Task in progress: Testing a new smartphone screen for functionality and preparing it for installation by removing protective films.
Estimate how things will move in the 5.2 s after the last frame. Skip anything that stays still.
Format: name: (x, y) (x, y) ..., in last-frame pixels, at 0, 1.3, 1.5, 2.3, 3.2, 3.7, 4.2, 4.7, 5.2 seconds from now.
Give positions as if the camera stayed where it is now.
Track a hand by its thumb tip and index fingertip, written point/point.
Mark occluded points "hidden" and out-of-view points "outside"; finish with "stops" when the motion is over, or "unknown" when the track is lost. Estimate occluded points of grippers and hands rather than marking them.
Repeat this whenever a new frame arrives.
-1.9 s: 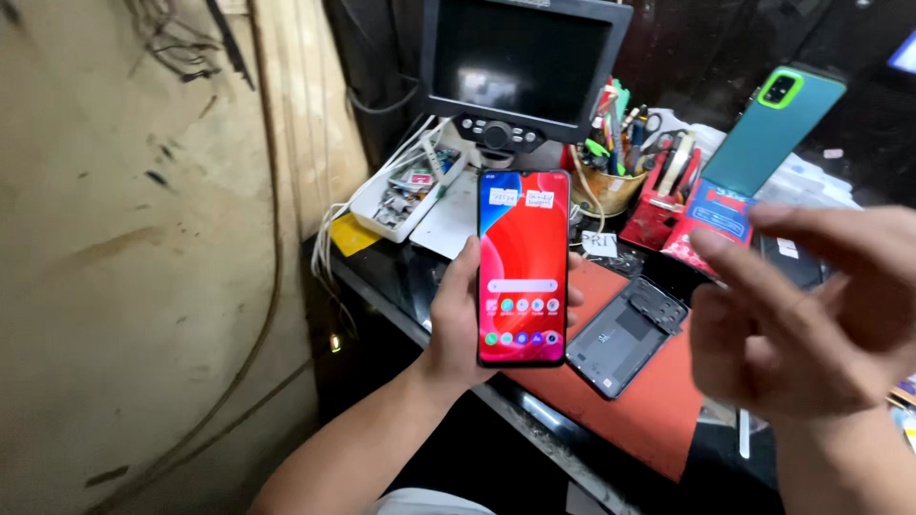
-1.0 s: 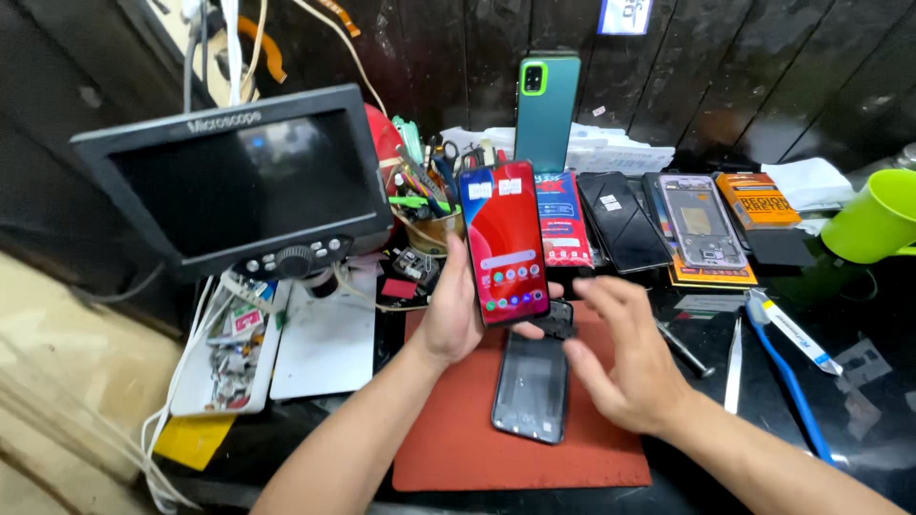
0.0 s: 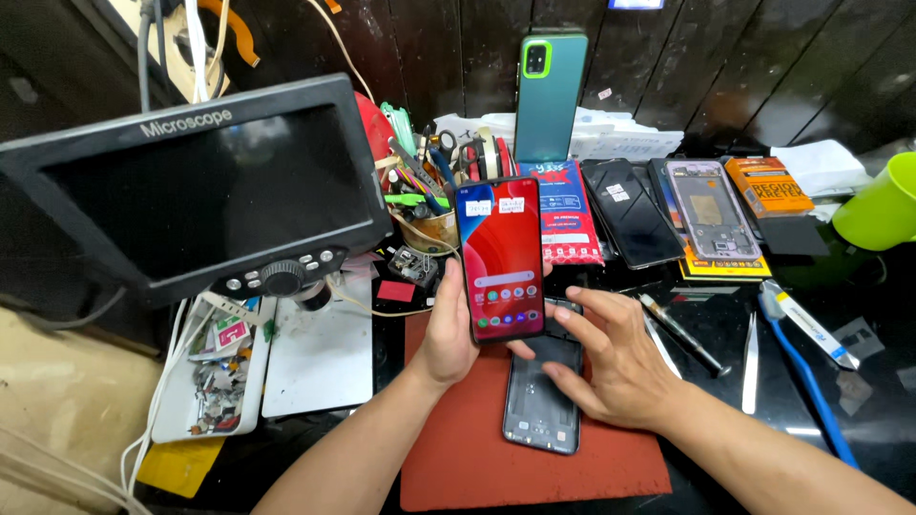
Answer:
smartphone with lit screen and two white stickers: (501, 259) (534, 291) (527, 288) (520, 286) (519, 285) (544, 298) (531, 288) stops
left hand: (454, 260)/(529, 245) (480, 284)/(555, 279) (471, 282)/(549, 279) (469, 281)/(550, 278) (469, 279)/(546, 281) (493, 294)/(561, 282) (483, 290)/(552, 284) (482, 286)/(558, 280) (472, 284)/(546, 278)
right hand: (548, 364)/(561, 313) (541, 395)/(541, 344) (547, 390)/(552, 337) (540, 395)/(547, 341) (538, 394)/(541, 343) (568, 389)/(575, 314) (538, 420)/(534, 354) (536, 421)/(530, 360) (552, 399)/(554, 338)

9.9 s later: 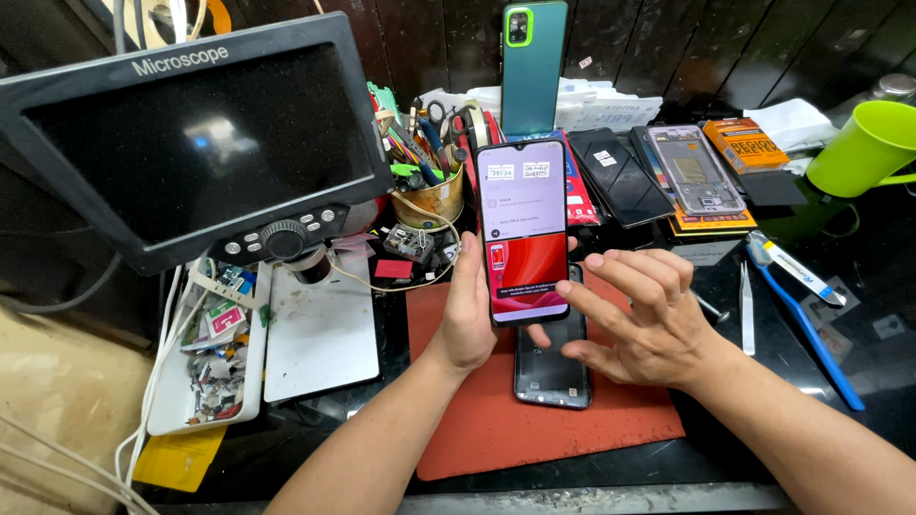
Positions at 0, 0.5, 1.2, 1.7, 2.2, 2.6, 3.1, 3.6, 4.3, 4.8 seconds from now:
right hand: (560, 348)/(558, 287) (560, 348)/(558, 287) (559, 349)/(558, 289) (554, 367)/(543, 313) (559, 376)/(551, 318) (556, 371)/(550, 312) stops

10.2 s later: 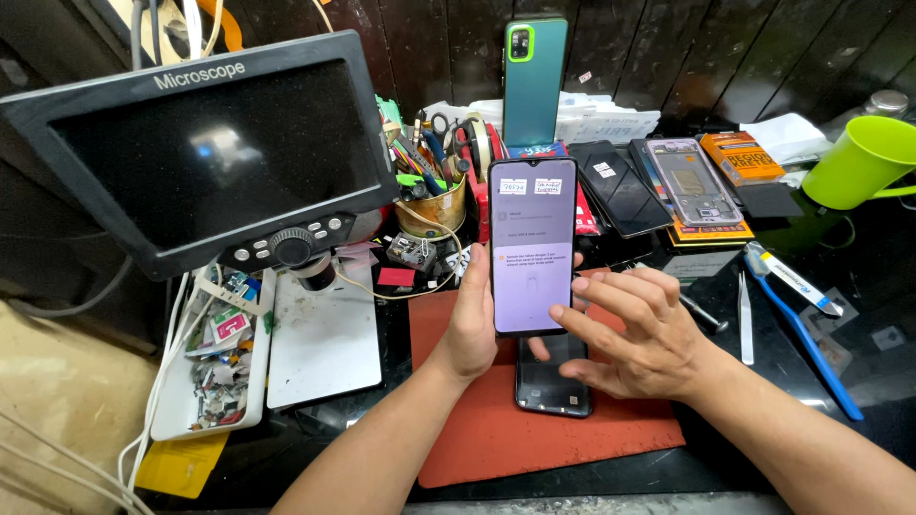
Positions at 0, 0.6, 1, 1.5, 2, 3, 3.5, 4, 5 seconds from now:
smartphone with lit screen and two white stickers: (532, 246) (552, 255) (579, 275) (569, 269) (554, 258) (534, 244) stops
left hand: (481, 247)/(551, 234) (499, 256)/(558, 233) (526, 272)/(594, 256) (519, 271)/(577, 246) (496, 257)/(568, 243) (478, 248)/(559, 230) (477, 250)/(563, 237) stops
right hand: (558, 371)/(553, 314) (559, 367)/(555, 300) (563, 361)/(573, 277) (553, 387)/(554, 311) (550, 419)/(542, 337) (566, 403)/(553, 326) stops

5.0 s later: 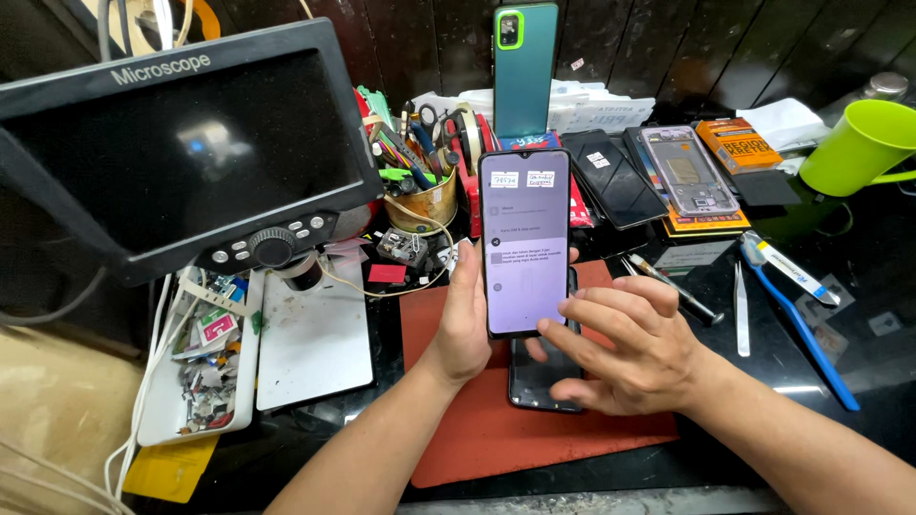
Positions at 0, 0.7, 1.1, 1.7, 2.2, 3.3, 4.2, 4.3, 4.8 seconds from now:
right hand: (554, 400)/(544, 327) (551, 404)/(537, 335) (552, 402)/(542, 338) (551, 385)/(550, 319) (548, 395)/(539, 334) (557, 389)/(551, 334) (555, 376)/(557, 321) (559, 371)/(560, 316) (564, 365)/(561, 307)

